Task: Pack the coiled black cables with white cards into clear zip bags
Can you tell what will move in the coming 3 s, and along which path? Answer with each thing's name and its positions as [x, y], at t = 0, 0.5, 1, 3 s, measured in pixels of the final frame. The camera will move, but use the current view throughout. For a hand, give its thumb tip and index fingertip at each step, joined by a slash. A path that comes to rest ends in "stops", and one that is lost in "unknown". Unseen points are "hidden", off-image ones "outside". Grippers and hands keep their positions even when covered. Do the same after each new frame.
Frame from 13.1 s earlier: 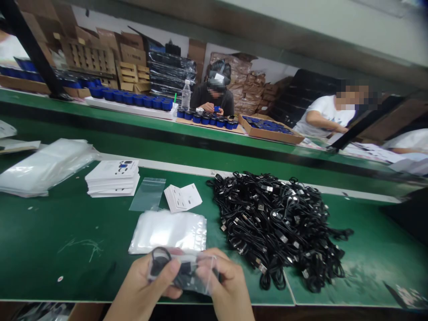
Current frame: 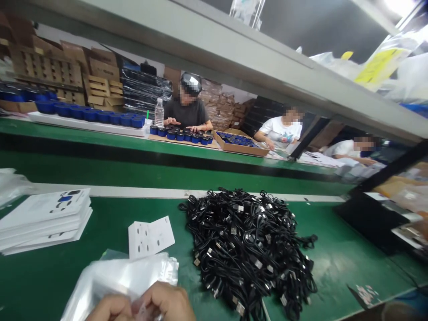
clear zip bag: hidden hidden [128, 285] outside
coiled black cable: hidden [194, 207] [170, 293] outside

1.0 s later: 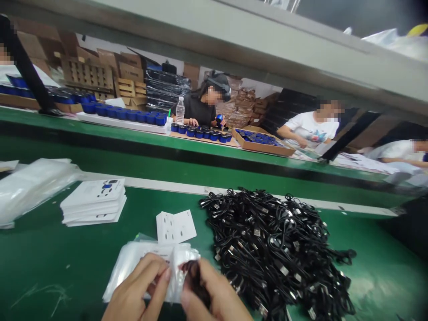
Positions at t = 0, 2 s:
clear zip bag: [159, 266] outside
coiled black cable: [195, 280] outside
left hand: [168, 270]/[170, 274] outside/[186, 302]
right hand: [185, 285]/[178, 274] [183, 311]/[184, 315]

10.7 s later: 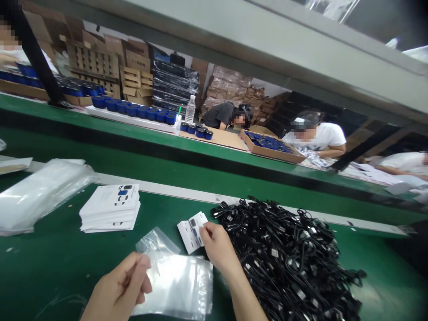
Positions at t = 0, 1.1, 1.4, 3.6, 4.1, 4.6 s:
clear zip bag: [156, 249] [173, 238] [184, 239] hidden [195, 253] [197, 257]
white printed card: [197, 228] [196, 259] [195, 267] hidden [195, 253] [198, 259]
coiled black cable: hidden hidden hidden [197, 279] [214, 292] [215, 291]
left hand: [150, 257]/[144, 288] [174, 260]/[176, 274] [183, 264]/[184, 273] unknown

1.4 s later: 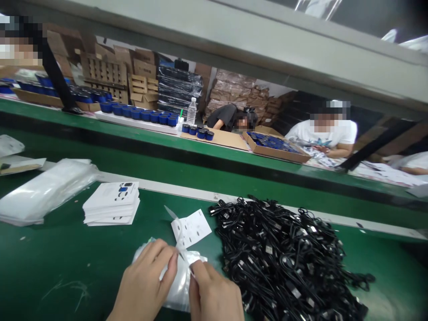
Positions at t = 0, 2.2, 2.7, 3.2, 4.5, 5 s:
clear zip bag: [177, 232] hidden [187, 246] [187, 249] [199, 262] [191, 287]
white printed card: [187, 259] hidden [187, 246] [188, 251] [197, 256] [188, 293]
coiled black cable: hidden [187, 270] [202, 282] [200, 280] [201, 259] [188, 295]
right hand: [199, 277]/[189, 280] [186, 275]/[180, 248] [198, 317]/[186, 257] [214, 296]/[193, 269] [211, 273]/[210, 276] [206, 270]/[199, 265]

